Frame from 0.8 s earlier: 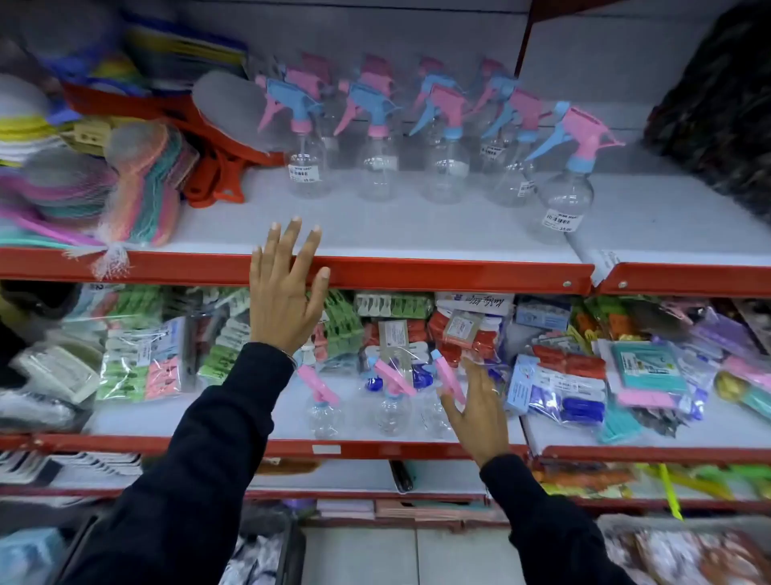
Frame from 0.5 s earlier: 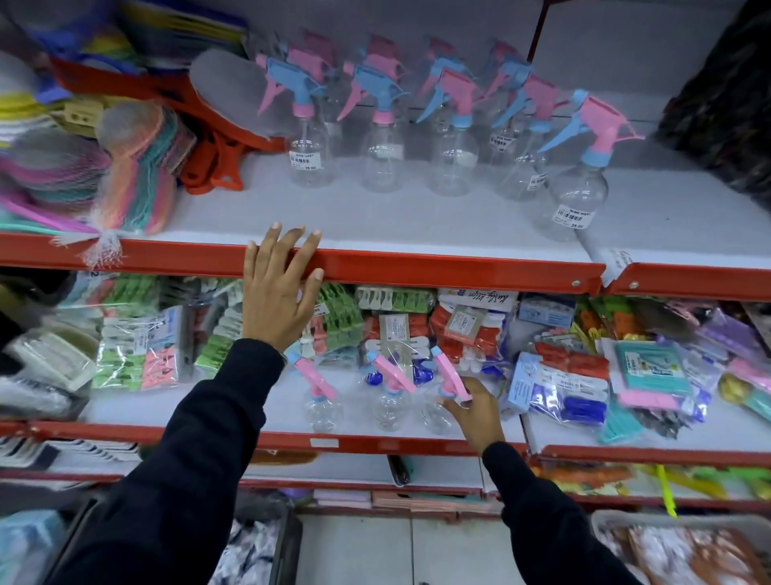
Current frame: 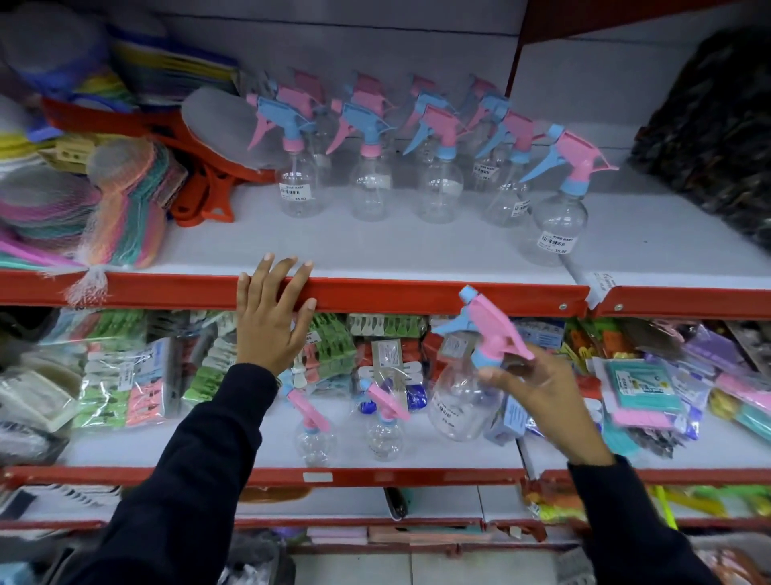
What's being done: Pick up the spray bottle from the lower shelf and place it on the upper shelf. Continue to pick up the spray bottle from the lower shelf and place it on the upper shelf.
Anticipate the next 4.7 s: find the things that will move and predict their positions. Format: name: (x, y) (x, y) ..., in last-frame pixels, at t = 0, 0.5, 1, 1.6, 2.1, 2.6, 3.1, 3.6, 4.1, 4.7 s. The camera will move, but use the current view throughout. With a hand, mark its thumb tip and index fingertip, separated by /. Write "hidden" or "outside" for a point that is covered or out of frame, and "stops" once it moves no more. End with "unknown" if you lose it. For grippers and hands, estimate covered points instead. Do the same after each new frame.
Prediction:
clear spray bottle with pink head: (473, 376) (466, 198) (453, 205) stops
clear spray bottle with pink head: (385, 426) (385, 426) (385, 426) (385, 426) (383, 426) (383, 360) (358, 191) (357, 201) (341, 194) (341, 194)
left hand: (309, 294)/(305, 261) (307, 290)/(304, 262) (309, 288)/(305, 262) (288, 286)/(280, 258) (262, 285)/(254, 257) (261, 285)/(253, 256) (259, 284)/(252, 255) (261, 283)/(254, 254) (246, 287)/(237, 254) (219, 284)/(211, 251)
right hand: (484, 378)/(485, 347) (463, 176)/(479, 164) (453, 190)/(466, 180) (452, 283)/(456, 268) (382, 427)/(390, 407) (390, 357)/(402, 332) (353, 174)/(370, 160) (354, 184)/(378, 167) (334, 276)/(345, 255) (305, 440)/(310, 423)

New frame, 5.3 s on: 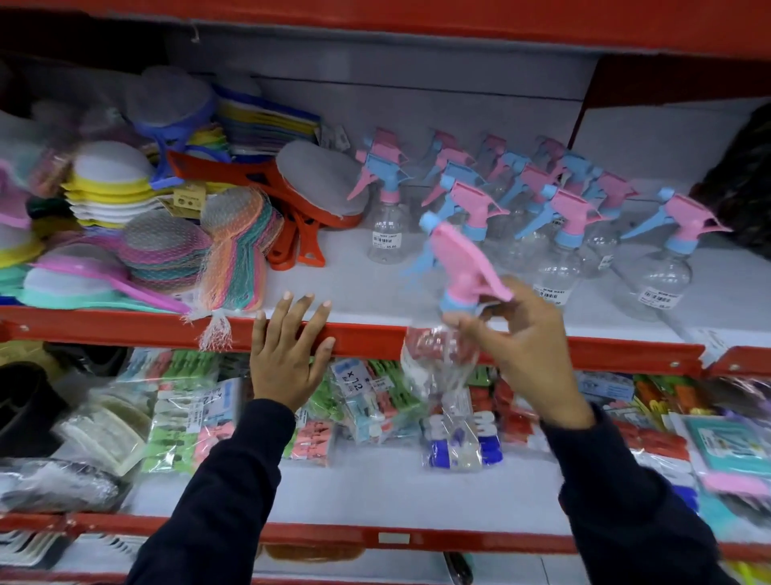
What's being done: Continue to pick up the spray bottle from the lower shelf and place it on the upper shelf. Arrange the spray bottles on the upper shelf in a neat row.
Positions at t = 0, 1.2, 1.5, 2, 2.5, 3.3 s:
clear spray bottle with pink head: (471, 235) (471, 235) (471, 235) (471, 235) (474, 255) (473, 257)
clear spray bottle with pink head: (449, 323) (383, 249) stops
left hand: (327, 329)/(320, 296) (338, 313)/(326, 279) (364, 286)/(354, 247) (402, 278)/(390, 242) (467, 309)/(439, 254) (563, 303)/(542, 268)
right hand: (445, 320)/(458, 282) (402, 251)/(408, 241) (414, 265)/(398, 280) (490, 258)/(484, 241) (515, 250)/(485, 266) (626, 260)/(577, 262)

